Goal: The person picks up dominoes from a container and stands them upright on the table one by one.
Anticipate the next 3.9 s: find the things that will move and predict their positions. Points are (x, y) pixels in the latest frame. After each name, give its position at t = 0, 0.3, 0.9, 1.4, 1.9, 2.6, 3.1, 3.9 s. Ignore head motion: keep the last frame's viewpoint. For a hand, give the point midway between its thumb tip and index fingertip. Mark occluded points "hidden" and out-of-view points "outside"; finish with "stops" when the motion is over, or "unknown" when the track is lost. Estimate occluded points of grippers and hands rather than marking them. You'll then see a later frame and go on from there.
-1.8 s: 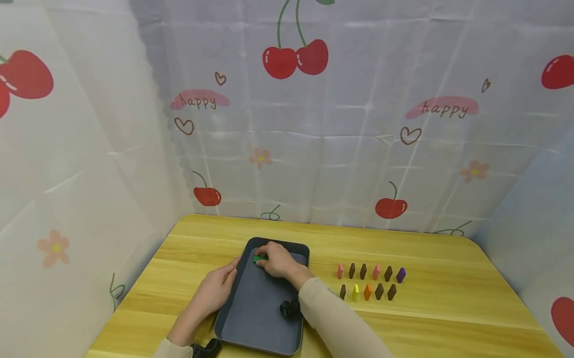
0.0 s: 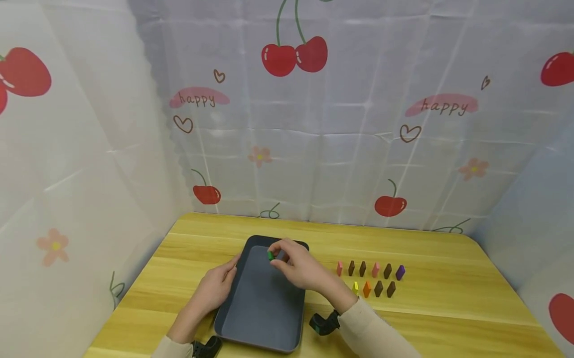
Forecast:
green domino: (270, 256) (288, 264) (318, 270) (344, 277) (372, 278) (406, 280) (405, 288) hidden
right hand: (272, 259) (289, 268) (318, 273) (344, 278) (372, 278) (407, 278) (407, 285) unknown

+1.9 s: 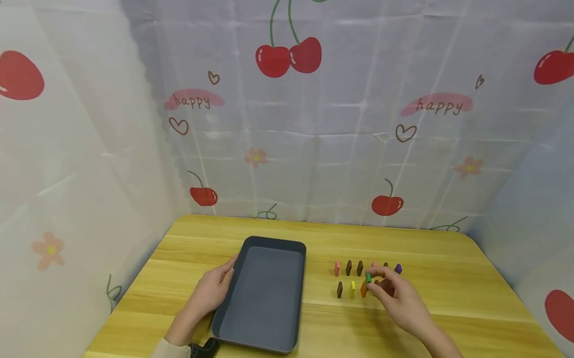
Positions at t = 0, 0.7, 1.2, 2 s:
green domino: (369, 278) (403, 280) (402, 287) hidden
right hand: (368, 278) (404, 278) (404, 285) unknown

